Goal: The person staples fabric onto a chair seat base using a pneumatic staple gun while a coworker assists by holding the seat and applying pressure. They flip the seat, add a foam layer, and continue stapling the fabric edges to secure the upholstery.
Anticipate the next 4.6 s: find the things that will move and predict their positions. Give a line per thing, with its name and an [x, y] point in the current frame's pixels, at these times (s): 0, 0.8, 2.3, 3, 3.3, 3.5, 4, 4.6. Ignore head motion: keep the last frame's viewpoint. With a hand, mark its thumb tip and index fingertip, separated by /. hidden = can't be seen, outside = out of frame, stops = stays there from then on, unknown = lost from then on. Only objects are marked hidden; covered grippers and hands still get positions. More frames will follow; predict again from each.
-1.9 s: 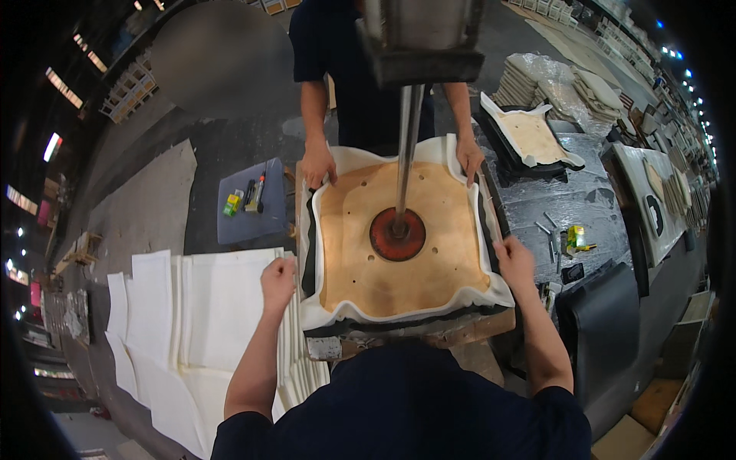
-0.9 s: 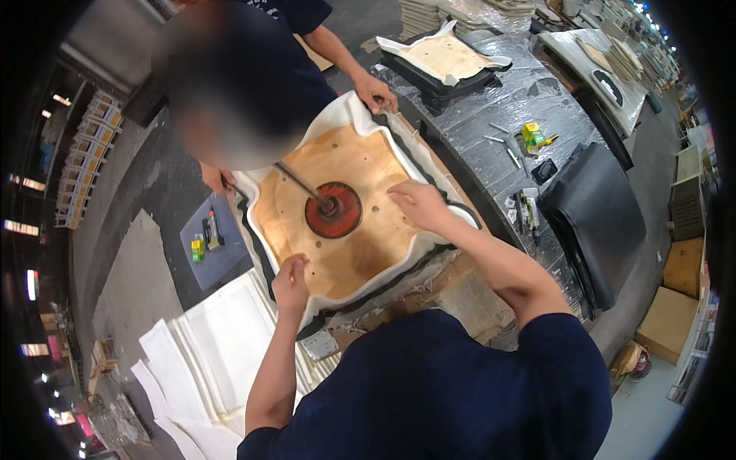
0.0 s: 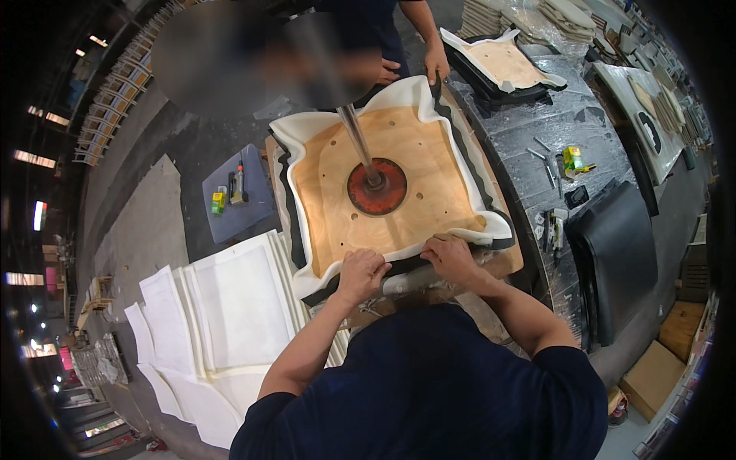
left hand: [391, 266]/[383, 265] [298, 298]/[293, 295] [317, 286]/[312, 304] [308, 285]/[314, 301] [289, 281]/[293, 297] [398, 279]/[407, 287] [484, 233]/[500, 246] [485, 219]/[495, 236]
right hand: [421, 254]/[426, 251] [399, 300]/[396, 295] [322, 286]/[326, 303] [457, 284]/[456, 292] [516, 232]/[519, 231] [508, 228]/[507, 233] [487, 212]/[500, 235] [493, 219]/[508, 237]

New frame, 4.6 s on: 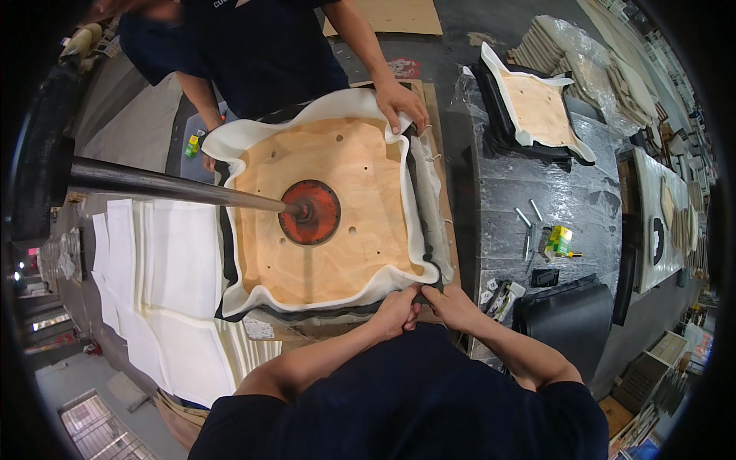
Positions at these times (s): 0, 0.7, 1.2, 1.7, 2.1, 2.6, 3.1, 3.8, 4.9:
left hand: [416, 283]/[417, 304] [391, 312]/[389, 319] [290, 316]/[293, 308] [310, 313]/[303, 299] [313, 314]/[300, 304] [307, 315]/[302, 307] [326, 305]/[327, 300] [332, 306]/[337, 297] [375, 302]/[373, 295]
right hand: [423, 288]/[432, 310] [417, 300]/[428, 303] [317, 314]/[312, 305] [318, 308]/[312, 302] [312, 307]/[311, 303] [330, 315]/[326, 306] [348, 303]/[347, 299] [345, 304]/[343, 300] [391, 301]/[387, 293]

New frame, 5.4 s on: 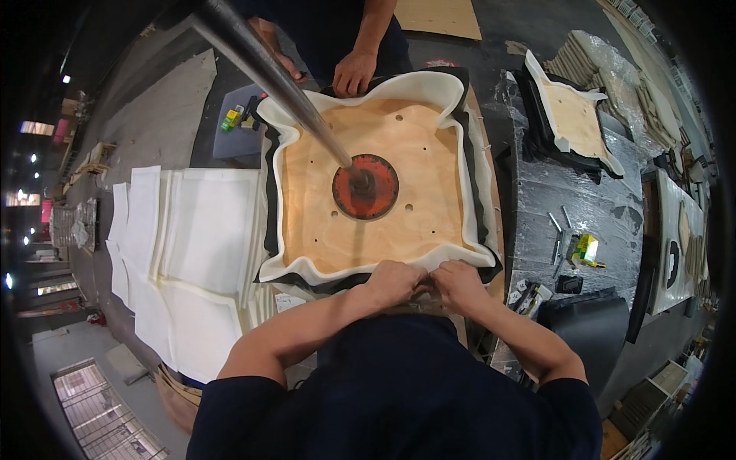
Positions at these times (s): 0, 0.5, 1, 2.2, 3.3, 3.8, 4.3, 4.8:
grey pneumatic staple gun: [531, 300] [531, 300] [531, 300] [531, 300] [526, 305] [488, 358] [462, 310] [456, 280]
left hand: [428, 289]/[419, 280] [419, 297]/[417, 288] [337, 292]/[331, 282] [289, 268]/[283, 265] [399, 294]/[399, 282] [430, 268]/[422, 262] [431, 263]/[423, 257] [435, 266]/[427, 259]
right hand: [436, 287]/[432, 279] [435, 296]/[430, 287] [455, 285]/[448, 276] [471, 279]/[470, 271] [525, 308]/[539, 307] [492, 351]/[498, 348] [448, 305]/[452, 297] [439, 277]/[445, 279]

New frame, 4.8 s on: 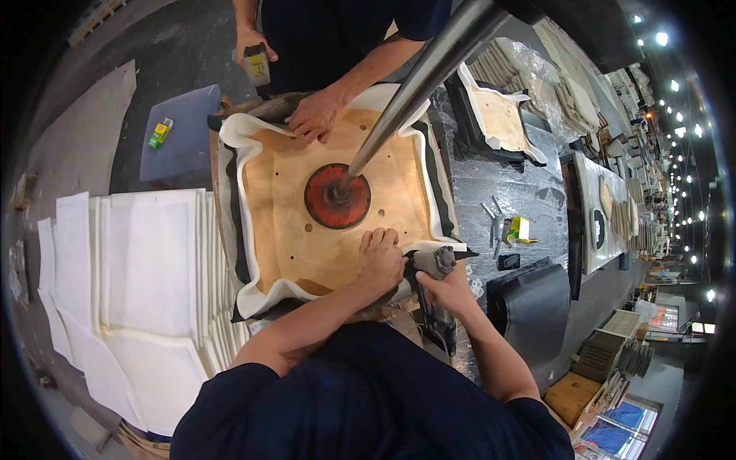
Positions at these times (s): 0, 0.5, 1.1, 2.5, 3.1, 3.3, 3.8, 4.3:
grey pneumatic staple gun: [432, 274] [434, 273] [426, 269] [427, 261] [431, 265] [427, 263] [405, 288] [350, 299]
left hand: [407, 265]/[398, 260] [401, 266]/[394, 262] [401, 265]/[394, 262] [333, 308]/[326, 295] [319, 303]/[313, 294] [319, 301]/[312, 295] [322, 284]/[315, 284] [327, 283]/[320, 284]
right hand: [417, 273]/[421, 274] [419, 277]/[425, 271] [414, 273]/[416, 269] [407, 266]/[415, 259] [408, 270]/[417, 260] [408, 270]/[418, 259] [390, 293]/[394, 283] [339, 303]/[343, 301]

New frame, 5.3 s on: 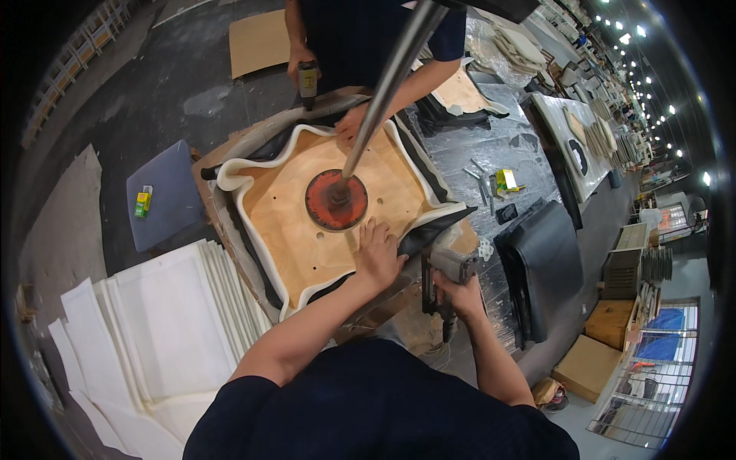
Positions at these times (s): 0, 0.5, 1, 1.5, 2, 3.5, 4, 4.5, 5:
grey pneumatic staple gun: [447, 274] [440, 249] [434, 241] [434, 243] [429, 242] [425, 256] [419, 260] stops
left hand: [403, 259]/[394, 243] [407, 249]/[400, 244] [407, 247]/[403, 242] [404, 249]/[399, 246] [402, 253]/[396, 250] [396, 265]/[387, 259] [391, 263]/[386, 258] [387, 266]/[380, 262] [382, 273]/[373, 269]
right hand: [432, 275]/[433, 264] [425, 253]/[427, 250] [417, 248]/[421, 241] [420, 252]/[426, 248] [414, 252]/[420, 245] [409, 265]/[414, 256] [403, 269]/[408, 258] stops

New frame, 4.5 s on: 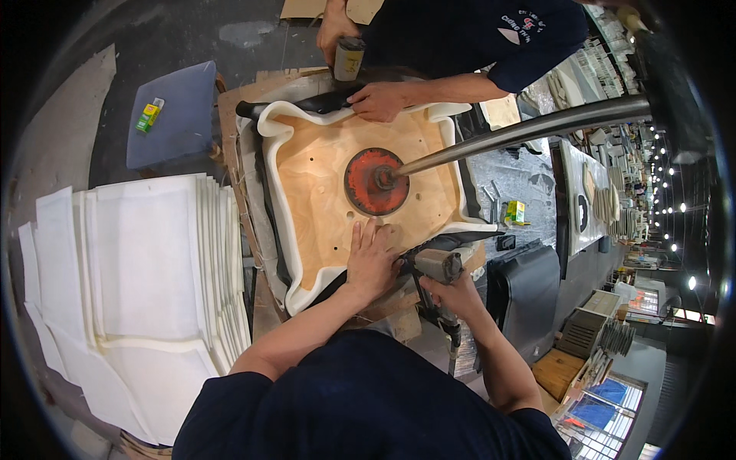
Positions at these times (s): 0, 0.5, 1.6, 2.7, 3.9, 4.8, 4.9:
grey pneumatic staple gun: [436, 274] [435, 274] [421, 282] [419, 283] [407, 286] [415, 333] [412, 335]
left hand: [401, 264]/[394, 256] [394, 269]/[385, 262] [387, 266]/[382, 258] [376, 278]/[367, 235] [372, 272]/[363, 226] [379, 303]/[386, 274] [377, 310]/[390, 280]
right hand: [420, 278]/[422, 266] [417, 277]/[420, 266] [403, 286]/[407, 275] [398, 285]/[401, 278] [389, 288]/[391, 281] [394, 337]/[413, 310] [393, 343]/[411, 317]

